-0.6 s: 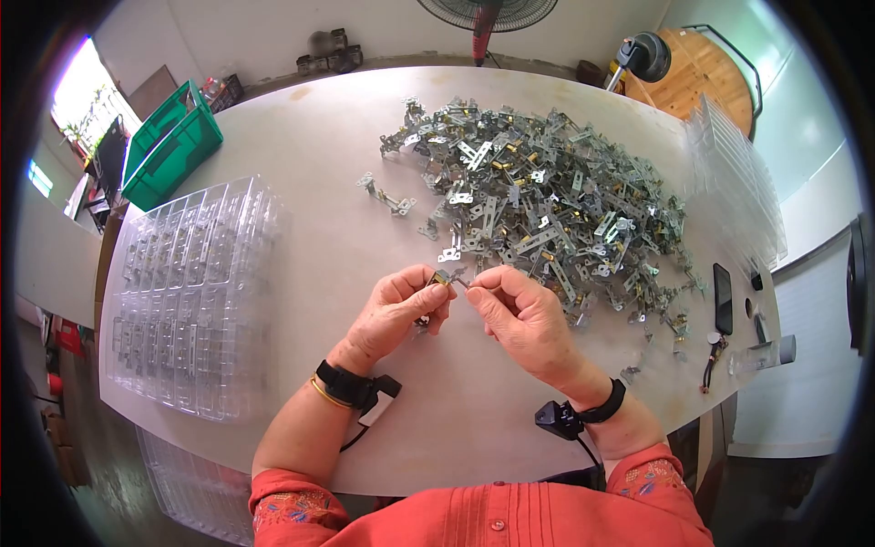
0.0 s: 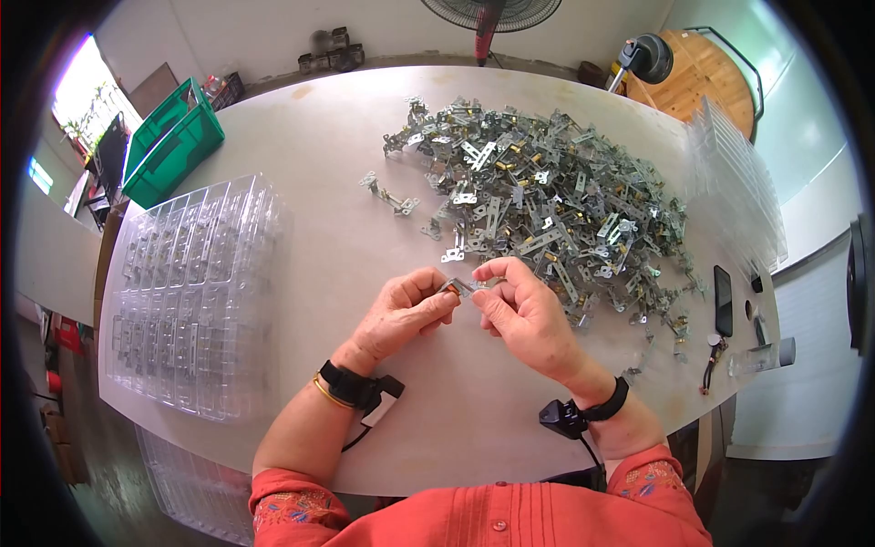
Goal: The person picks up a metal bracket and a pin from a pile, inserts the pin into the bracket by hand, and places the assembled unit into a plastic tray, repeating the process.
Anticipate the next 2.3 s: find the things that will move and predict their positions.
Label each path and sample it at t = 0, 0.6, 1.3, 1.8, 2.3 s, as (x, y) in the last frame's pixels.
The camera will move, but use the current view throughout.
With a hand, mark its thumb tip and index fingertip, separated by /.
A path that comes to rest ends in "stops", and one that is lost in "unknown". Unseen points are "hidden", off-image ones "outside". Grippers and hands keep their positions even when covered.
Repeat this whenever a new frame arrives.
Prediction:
metal bracket: (455, 287) (451, 300) (435, 285) (443, 288) (466, 303)
left hand: (454, 293)/(454, 302) (469, 306)/(459, 315) (437, 271)/(440, 290) (445, 279)/(444, 300) (462, 305)/(457, 317)
right hand: (482, 291)/(482, 281) (477, 297)/(481, 303) (484, 297)/(485, 296) (486, 297)/(488, 295) (489, 292)/(479, 293)

